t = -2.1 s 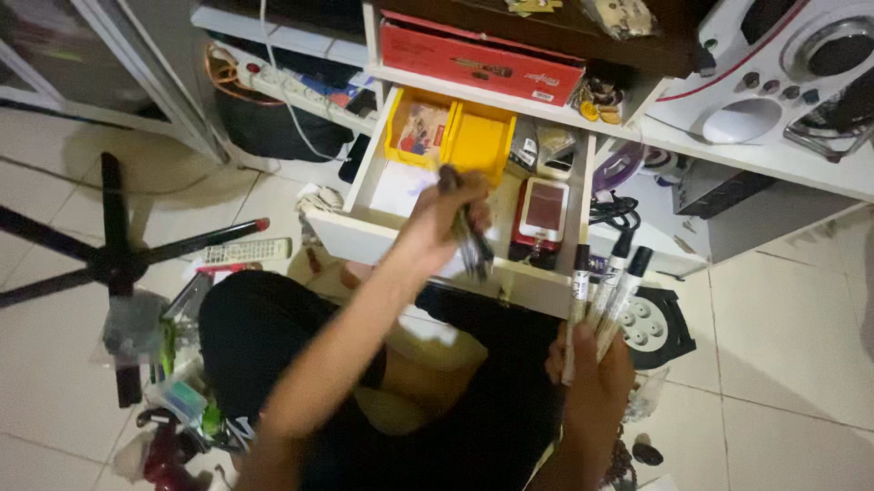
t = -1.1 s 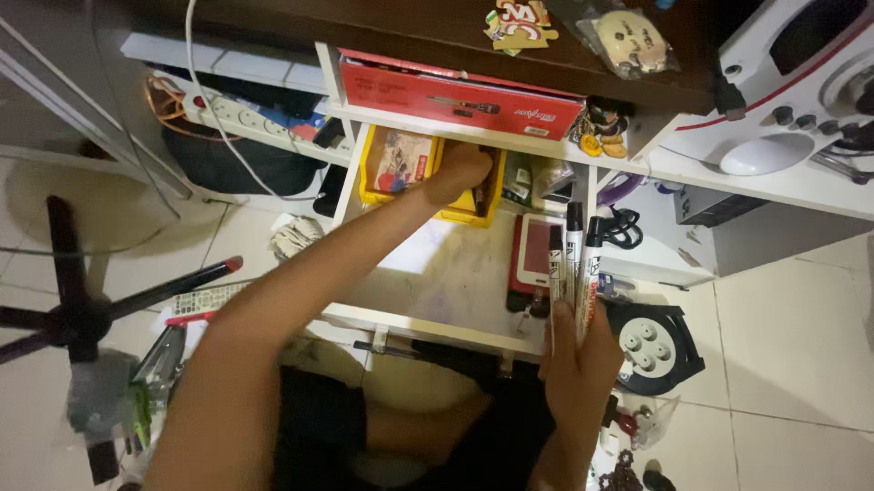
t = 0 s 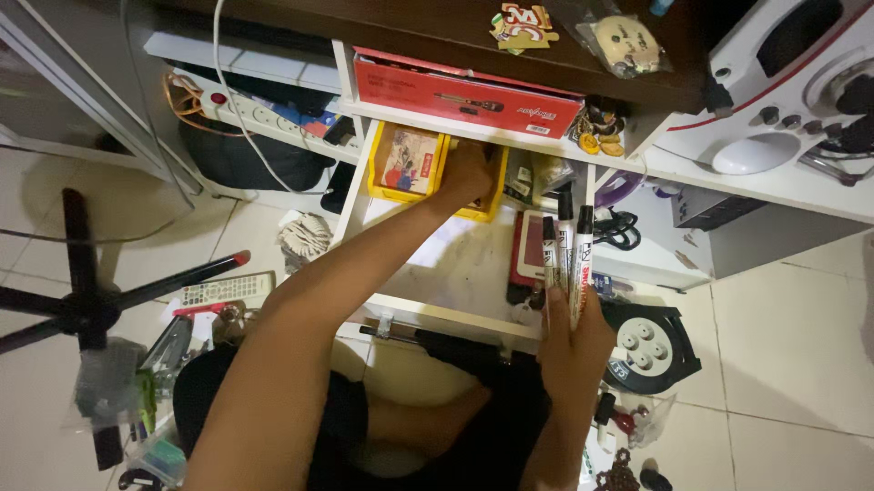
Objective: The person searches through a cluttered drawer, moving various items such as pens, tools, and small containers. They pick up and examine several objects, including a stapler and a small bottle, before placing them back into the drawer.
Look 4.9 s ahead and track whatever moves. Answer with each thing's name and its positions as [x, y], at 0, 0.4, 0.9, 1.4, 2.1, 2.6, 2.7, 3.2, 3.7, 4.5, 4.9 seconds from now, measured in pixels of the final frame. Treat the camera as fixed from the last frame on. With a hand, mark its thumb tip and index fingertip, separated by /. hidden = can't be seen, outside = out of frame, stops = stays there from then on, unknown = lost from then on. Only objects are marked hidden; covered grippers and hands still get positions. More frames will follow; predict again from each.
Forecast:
white marker with black cap: [550, 265] [551, 259] [502, 316] [465, 376] [485, 256] [455, 177] [456, 174] [458, 169] stops
white marker with black cap: [565, 248] [567, 243] [524, 285] [478, 360] [497, 253] [462, 172] [461, 170] hidden hidden hidden hidden
white marker with black cap: [582, 262] [583, 256] [544, 296] [496, 364] [507, 249] [467, 174] [467, 174] hidden hidden hidden hidden
black pen: [486, 185] [491, 159] [477, 259] [452, 320] [397, 219] [380, 194] [377, 194] [370, 192] stops
clear pen with black cap: hidden hidden [468, 255] [442, 317] [390, 218] [376, 192] [373, 192] [366, 191] stops
clear pen: hidden hidden [463, 255] [436, 317] [385, 218] [373, 194] [370, 194] [363, 192] stops
left hand: [495, 158]/[481, 146] [501, 157]/[500, 146] [508, 301]/[498, 307] [470, 348]/[470, 358] [406, 245]/[415, 235] [380, 217]/[374, 213] [376, 214]/[371, 215] [372, 211]/[371, 216] [371, 211]/[372, 220] stops
right hand: [558, 289]/[551, 300] [559, 284]/[548, 290] [521, 333]/[501, 343] [475, 406]/[460, 406] [499, 292]/[500, 282] [456, 194]/[456, 195] [454, 189]/[454, 191] [447, 193]/[449, 180] [443, 186]/[447, 184] [443, 183]/[444, 175] [450, 179]/[451, 172]

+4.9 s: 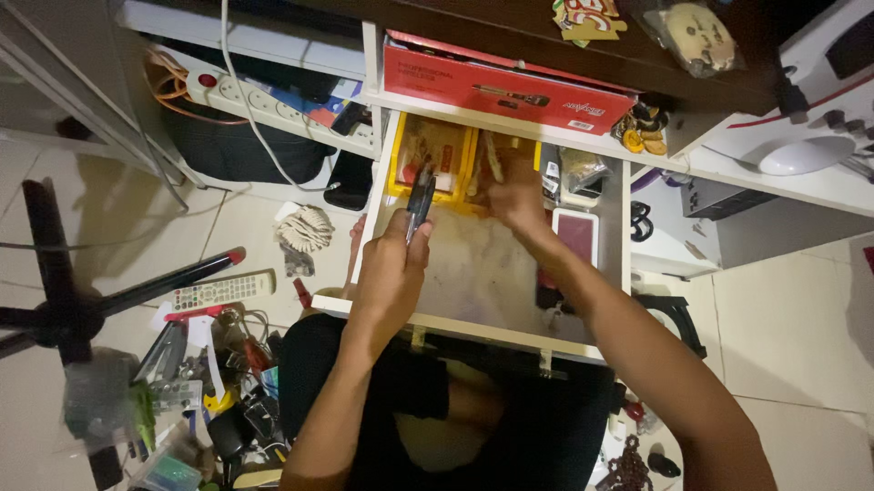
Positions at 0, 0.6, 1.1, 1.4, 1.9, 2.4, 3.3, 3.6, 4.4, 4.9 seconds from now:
white marker with black cap: [492, 161] [490, 161] [481, 166] [476, 175] stops
right hand: [484, 175]/[484, 166] [476, 172]/[484, 159] [479, 163]/[476, 177] [476, 161]/[472, 144] [485, 176]/[478, 152] [482, 169]/[474, 150] [481, 172]/[483, 153] [480, 180]/[478, 155] [542, 192]/[518, 169] [486, 259]/[466, 229]

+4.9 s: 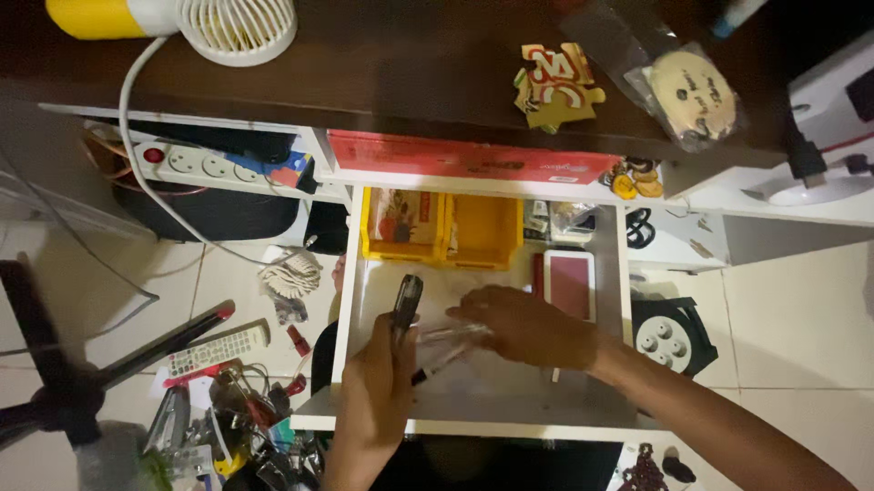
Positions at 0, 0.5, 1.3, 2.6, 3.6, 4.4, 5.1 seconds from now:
white marker with black cap: [448, 331] [443, 309] [443, 309] [481, 256] hidden hidden hidden
white marker with black cap: [448, 357] [458, 361] [458, 361] [458, 361] [458, 361] [509, 299] [463, 239]
left hand: [408, 333]/[405, 328] [410, 335]/[408, 318] [414, 333]/[411, 326] [418, 341]/[414, 336] stops
right hand: [475, 342]/[449, 312] [462, 249]/[453, 222] [479, 283]/[466, 270] [483, 268]/[489, 280] [488, 288]/[489, 271] [544, 356]/[546, 363] [457, 249]/[466, 238]

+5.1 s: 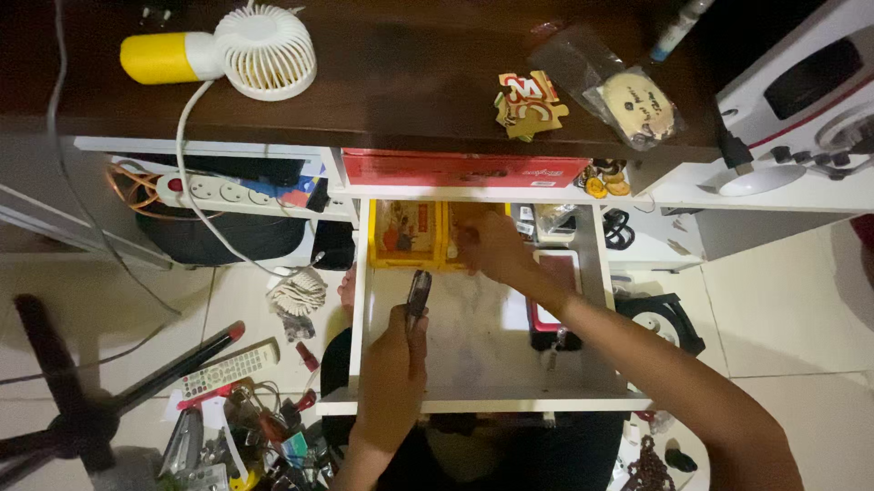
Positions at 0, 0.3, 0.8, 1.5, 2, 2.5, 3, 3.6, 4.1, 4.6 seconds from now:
black pen: [419, 299] [417, 299] [416, 298] [403, 315] [425, 328] [442, 336] [454, 338] [478, 316] [497, 301] [482, 252]
clear pen with black cap: [415, 297] [413, 298] [412, 296] [391, 310] [409, 324] [427, 327] [436, 327] [460, 305] [448, 305] [427, 300]
clear pen: [412, 299] [410, 299] [409, 298] [386, 310] [402, 326] [421, 329] [430, 328] [452, 311] [443, 311] [424, 297]
left hand: [423, 319]/[421, 315] [421, 321]/[417, 321] [421, 319]/[415, 319] [406, 317]/[424, 313] [424, 331]/[459, 331] [436, 334]/[461, 335] [447, 334]/[476, 335] [468, 340]/[472, 328] [458, 318]/[469, 306] [436, 319]/[435, 304]
right hand: [451, 245]/[459, 236] [460, 238]/[460, 235] [472, 241]/[463, 243] [459, 358]/[453, 351] [444, 391]/[443, 384] [448, 399]/[451, 406] [461, 398]/[468, 409] [483, 367]/[481, 372] [490, 354]/[487, 333] [481, 277]/[484, 271]

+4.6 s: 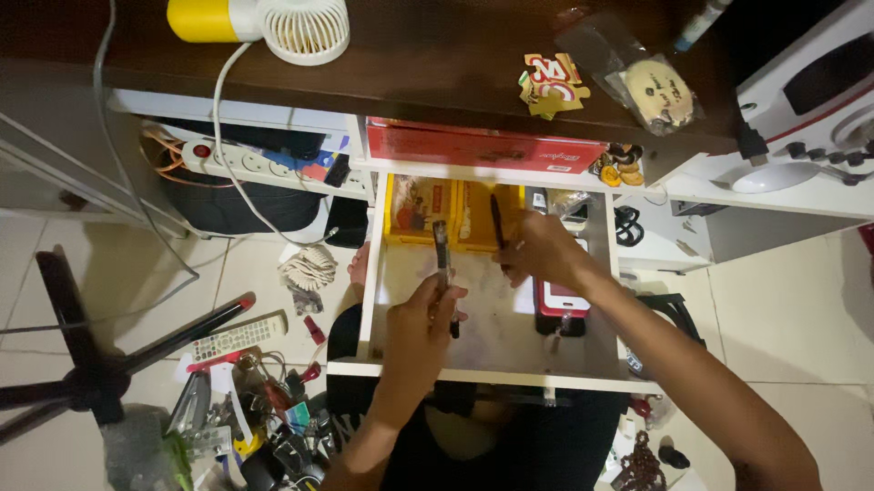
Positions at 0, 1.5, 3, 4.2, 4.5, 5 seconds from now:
black pen: [500, 232] [477, 213] hidden hidden hidden hidden
clear pen with black cap: [445, 273] [441, 271] [459, 265] [495, 252] [491, 241] [481, 220]
clear pen: [442, 270] [439, 268] [455, 274] [408, 251] stops
left hand: [454, 291]/[453, 278] [455, 290]/[455, 279] [459, 294]/[465, 281] [425, 283]/[406, 250] stops
right hand: [498, 256]/[501, 251] [482, 247]/[488, 230] [455, 275]/[475, 279] [498, 248]/[494, 246] [488, 233]/[490, 231] [487, 217]/[495, 202]

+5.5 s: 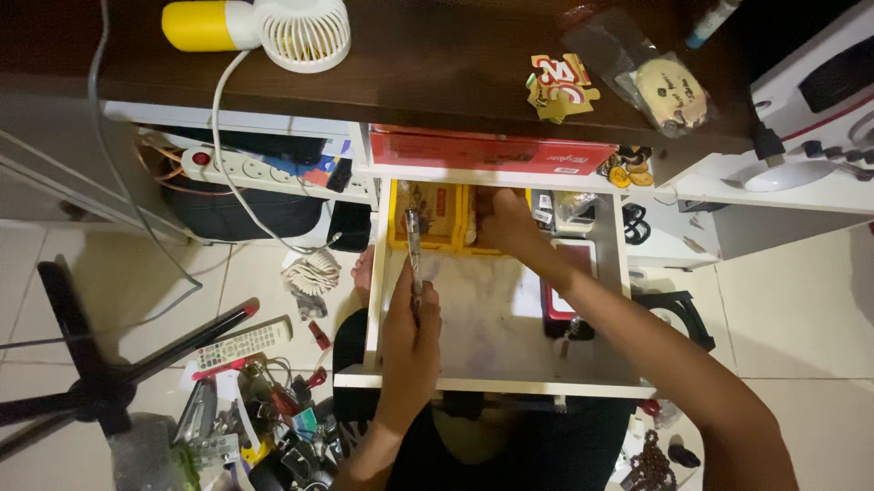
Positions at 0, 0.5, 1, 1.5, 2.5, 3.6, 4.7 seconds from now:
clear pen with black cap: [485, 218] [485, 217] [482, 217] [483, 216] [484, 218] [494, 269] [485, 365]
right hand: [485, 216]/[484, 201] [489, 218]/[495, 210] [486, 214]/[486, 201] [493, 214]/[487, 195] [486, 216]/[474, 205] [518, 294]/[482, 263] [475, 223]/[475, 201]

